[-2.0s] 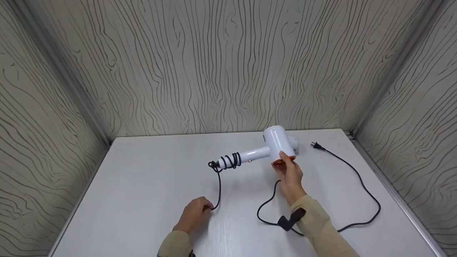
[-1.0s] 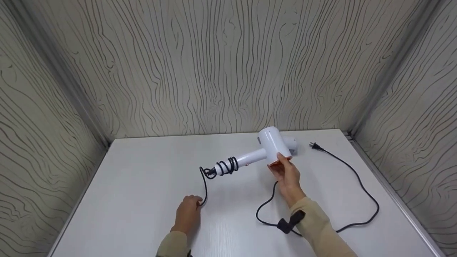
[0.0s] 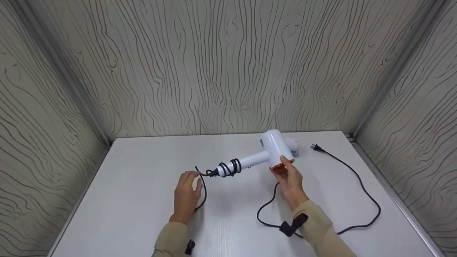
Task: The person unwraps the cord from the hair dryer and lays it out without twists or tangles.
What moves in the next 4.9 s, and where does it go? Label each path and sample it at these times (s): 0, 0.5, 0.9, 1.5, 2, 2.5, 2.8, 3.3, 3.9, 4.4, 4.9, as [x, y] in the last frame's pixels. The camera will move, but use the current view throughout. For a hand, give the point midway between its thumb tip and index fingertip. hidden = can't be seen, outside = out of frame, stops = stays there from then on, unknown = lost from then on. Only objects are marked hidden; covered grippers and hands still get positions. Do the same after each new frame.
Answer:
left hand: [206, 183] [214, 180] [214, 181] [212, 176] [211, 174] [214, 178] [219, 187] [226, 203] [230, 212] [235, 211] [231, 208]
right hand: [288, 164] [289, 163] [289, 163] [288, 165] [286, 167] [288, 167] [291, 166] [295, 164] [295, 162] stops

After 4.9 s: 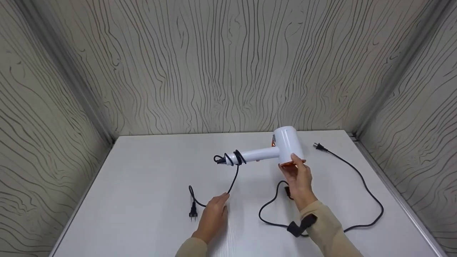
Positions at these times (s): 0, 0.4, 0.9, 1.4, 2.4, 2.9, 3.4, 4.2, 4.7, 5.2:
white hair dryer with black cord: [273, 152] [279, 154] [282, 154] [280, 156] [283, 158] [282, 159] stops
left hand: [233, 206] [230, 206] [215, 211] [211, 212] [233, 175] [237, 172] [240, 173] [232, 166] [227, 156] [225, 149]
right hand: [300, 162] [305, 162] [307, 163] [307, 165] [309, 166] [308, 167] [307, 166] [307, 167] [307, 168] [302, 170]

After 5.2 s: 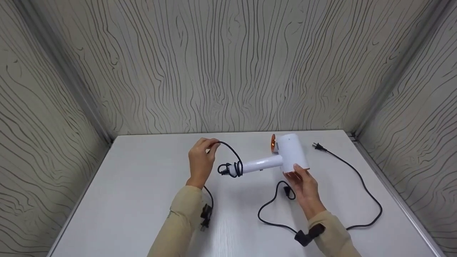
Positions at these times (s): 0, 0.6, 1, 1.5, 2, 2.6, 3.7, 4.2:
left hand: [225, 149] [232, 163] [239, 183] [240, 202] [238, 210] [239, 210] [239, 205] [241, 196]

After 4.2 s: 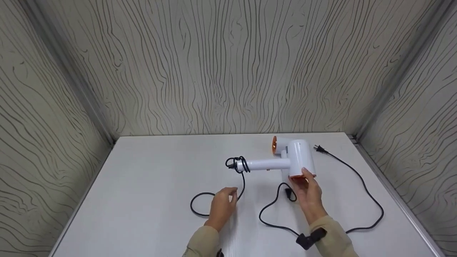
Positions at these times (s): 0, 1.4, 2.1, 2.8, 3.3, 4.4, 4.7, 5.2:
left hand: [242, 197] [242, 184] [230, 173] [228, 164] [230, 169] [240, 191] [243, 197] [245, 205]

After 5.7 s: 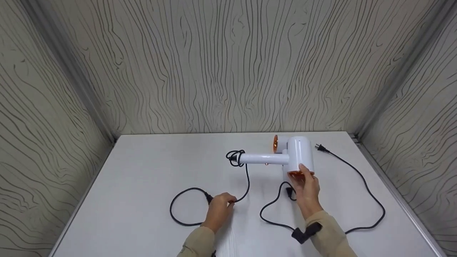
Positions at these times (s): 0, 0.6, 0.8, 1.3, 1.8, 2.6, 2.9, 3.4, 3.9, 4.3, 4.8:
left hand: [241, 209] [233, 201] [232, 200] [231, 198] [237, 189] [245, 181] [246, 182] [245, 182] [241, 180] [233, 177] [227, 167]

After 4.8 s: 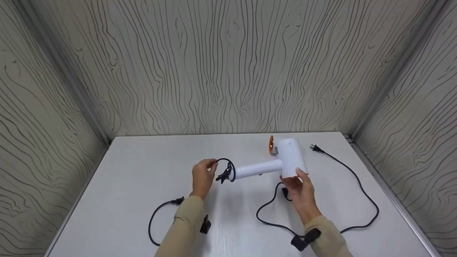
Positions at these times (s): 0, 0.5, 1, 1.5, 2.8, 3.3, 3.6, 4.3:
left hand: [223, 168] [220, 162] [223, 161] [229, 168] [228, 188] [221, 195] [218, 201] [219, 194]

